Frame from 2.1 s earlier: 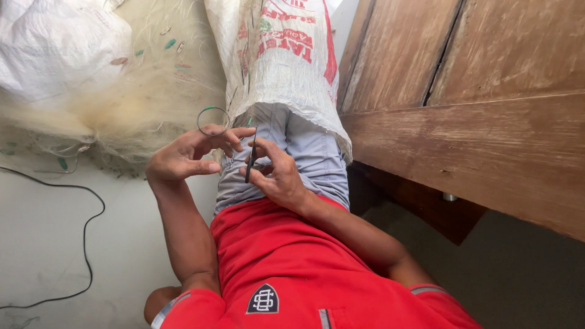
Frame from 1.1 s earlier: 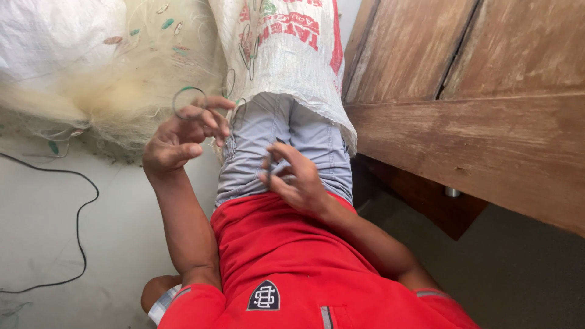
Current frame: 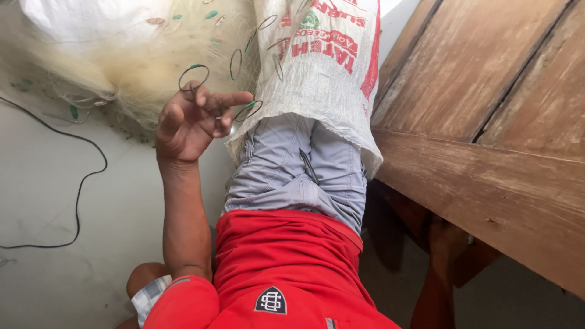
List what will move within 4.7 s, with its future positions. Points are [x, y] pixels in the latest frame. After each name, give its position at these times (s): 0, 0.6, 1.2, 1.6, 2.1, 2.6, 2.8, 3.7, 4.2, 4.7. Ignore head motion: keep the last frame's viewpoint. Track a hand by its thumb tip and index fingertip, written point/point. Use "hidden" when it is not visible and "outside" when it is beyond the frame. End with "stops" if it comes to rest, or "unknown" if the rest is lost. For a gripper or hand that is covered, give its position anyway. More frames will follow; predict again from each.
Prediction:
metal net ring with green sleeve: [194, 78] [208, 75] [217, 76] [231, 75] [227, 86] [234, 96] [234, 95] [227, 94] [227, 99] [229, 98]
metal net ring with green sleeve: [248, 111] [254, 113] [261, 117] [273, 115] [280, 127] [278, 142] [283, 135] [275, 134] stops
left hand: [173, 110]/[199, 103] [191, 98]/[209, 100] [219, 93]/[223, 102] [252, 108]/[237, 102] [257, 125]/[233, 114] [269, 141]/[243, 127] [270, 141]/[241, 128] [259, 131]/[233, 125] [250, 134]/[230, 130] [249, 134]/[231, 128]
right hand: [441, 212]/[449, 211] [447, 214]/[451, 217] [287, 99]/[275, 98] [296, 138]/[293, 134] [301, 147]/[297, 145] [305, 153]/[305, 150] [308, 155]/[306, 151] [305, 164]/[306, 160] [301, 168]/[302, 162] [298, 164]/[298, 156]

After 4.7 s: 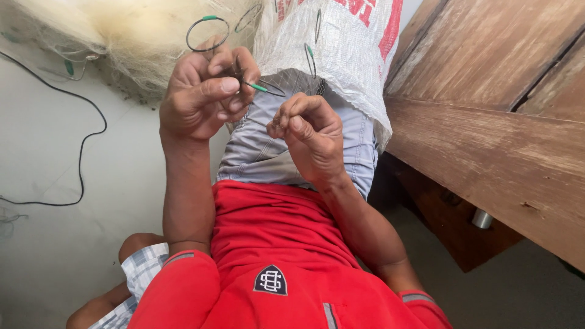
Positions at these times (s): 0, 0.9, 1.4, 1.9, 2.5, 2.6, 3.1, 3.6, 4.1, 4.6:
metal net ring with green sleeve: [207, 34] [201, 26] [198, 20] [192, 19] [188, 17] [188, 17] [197, 19] [195, 20] [192, 19] [188, 17]
metal net ring with green sleeve: [265, 88] [255, 79] [258, 68] [258, 64] [248, 62] [251, 63] [248, 66] [255, 60] [247, 59] [249, 54]
left hand: [233, 84]/[212, 75] [232, 78]/[211, 67] [246, 75]/[214, 62] [248, 74]/[209, 63] [245, 64]/[207, 59] [246, 63]/[206, 60] [252, 67]/[217, 66] [250, 73]/[210, 62] [245, 70]/[208, 63] [244, 67]/[208, 61]
right hand: [292, 124]/[294, 115] [289, 111]/[290, 107] [292, 103]/[293, 100] [285, 102]/[284, 100] [282, 96]/[281, 94] [281, 97]/[280, 94] [281, 99]/[281, 97] [282, 90]/[281, 88] [282, 88]/[277, 87] [278, 92]/[272, 91]

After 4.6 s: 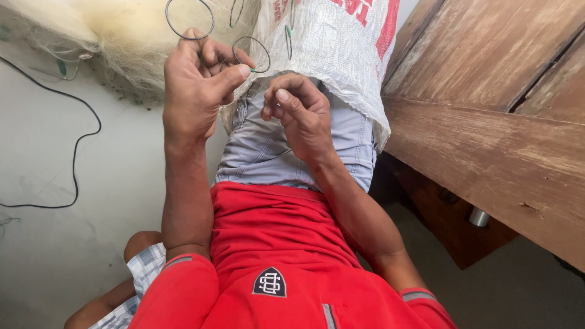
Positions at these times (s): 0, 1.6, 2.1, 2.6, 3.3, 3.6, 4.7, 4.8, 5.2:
small black-handled scissors: [447, 195] hidden hidden hidden hidden hidden [321, 90] [320, 88] [316, 85]
metal net ring with green sleeve: [189, 17] [154, 22] [224, 12] [219, 9] [216, 3] [211, 4] [226, 15] stops
metal net ring with green sleeve: [251, 55] hidden [283, 45] [281, 47] [273, 40] [270, 43] [288, 52] stops
left hand: [246, 68]/[209, 62] [216, 74]/[176, 46] [280, 64]/[239, 60] [274, 66]/[227, 54] [275, 60]/[228, 47] [271, 61]/[226, 49] [288, 73]/[240, 60] stops
right hand: [281, 93]/[275, 92] [439, 181]/[452, 174] [450, 193]/[476, 188] [457, 186]/[486, 185] [444, 202]/[463, 201] [451, 202]/[465, 199] [320, 99]/[331, 77] [316, 98]/[330, 76] [310, 96]/[324, 75]

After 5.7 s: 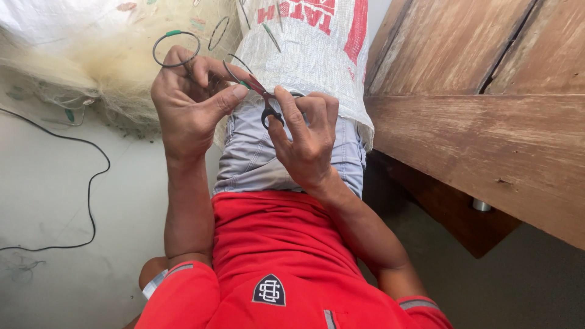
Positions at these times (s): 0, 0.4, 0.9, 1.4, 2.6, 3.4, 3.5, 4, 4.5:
small black-handled scissors: [268, 98] [270, 95] [289, 103] [285, 95] [261, 90] [261, 91] [260, 91] [272, 54] [275, 66]
metal net ring with green sleeve: [176, 49] [180, 47] [186, 42] [166, 37] [178, 45] [178, 47] [178, 46] [170, 49] [169, 51]
metal net ring with green sleeve: [239, 70] [241, 69] [245, 68] [213, 57] [233, 75] [234, 77] [233, 77] [220, 63] [222, 69]
left hand: [245, 88]/[199, 87] [246, 88]/[200, 84] [243, 81]/[204, 76] [219, 66]/[186, 70] [221, 85]/[191, 79] [223, 90]/[193, 80] [223, 88]/[192, 79] [210, 84]/[189, 84] [208, 86]/[190, 84]
right hand: [274, 110]/[280, 89] [279, 107]/[282, 87] [285, 108]/[293, 88] [280, 107]/[290, 85] [265, 99]/[269, 78] [266, 100]/[266, 81] [266, 99]/[266, 82] [272, 73]/[265, 39] [270, 85]/[267, 53]

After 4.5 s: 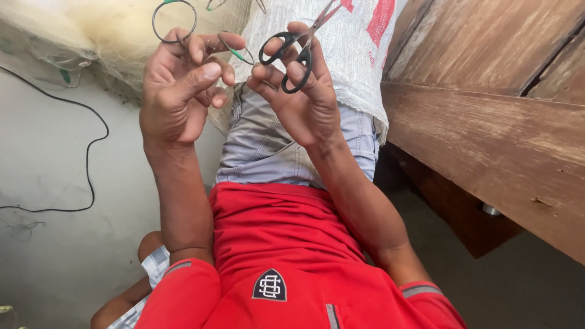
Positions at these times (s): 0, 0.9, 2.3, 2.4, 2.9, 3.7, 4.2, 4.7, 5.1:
small black-handled scissors: [297, 48] [280, 71] [243, 111] [249, 122] [274, 143] [270, 114] [266, 109] stops
metal net ring with green sleeve: [174, 21] [172, 24] [146, 29] [134, 28] [138, 30] [142, 33] [148, 48] stops
metal net ring with green sleeve: [236, 48] [237, 52] [206, 67] [198, 62] [206, 50] [207, 45] [220, 60] stops
left hand: [218, 67]/[197, 63] [222, 82]/[197, 67] [165, 83]/[161, 70] [160, 88]/[152, 71] [188, 86]/[156, 77] [197, 83]/[163, 80] [198, 100]/[169, 98] stops
right hand: [290, 71]/[289, 30] [257, 98]/[287, 51] [231, 137]/[254, 88] [238, 139]/[255, 96] [267, 159]/[272, 126] [275, 127]/[276, 103] [274, 113]/[278, 93] stops

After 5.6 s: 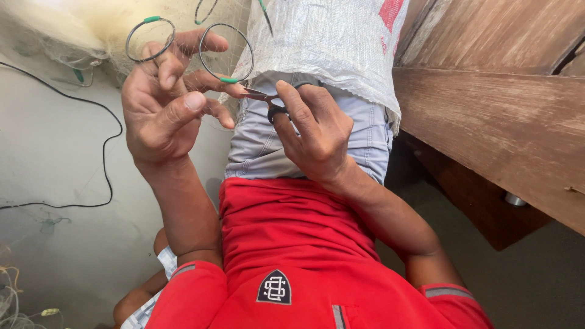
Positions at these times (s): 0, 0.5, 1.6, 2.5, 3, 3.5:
small black-handled scissors: [271, 100] [271, 100] [266, 67] [262, 98] [272, 100] [271, 101]
metal net ring with green sleeve: [150, 39] [153, 37] [140, 26] [168, 32] hidden hidden
metal net ring with green sleeve: [226, 53] [230, 53] [207, 45] [217, 63] [233, 67] [233, 72]
left hand: [202, 95]/[172, 88] [203, 95]/[174, 86] [196, 80]/[158, 71] [189, 78]/[177, 73] [219, 92]/[175, 80] [228, 110]/[172, 97]
right hand: [284, 101]/[284, 85] [288, 101]/[283, 87] [246, 87]/[271, 43] [244, 113]/[272, 75] [254, 113]/[282, 80] [254, 117]/[281, 80]

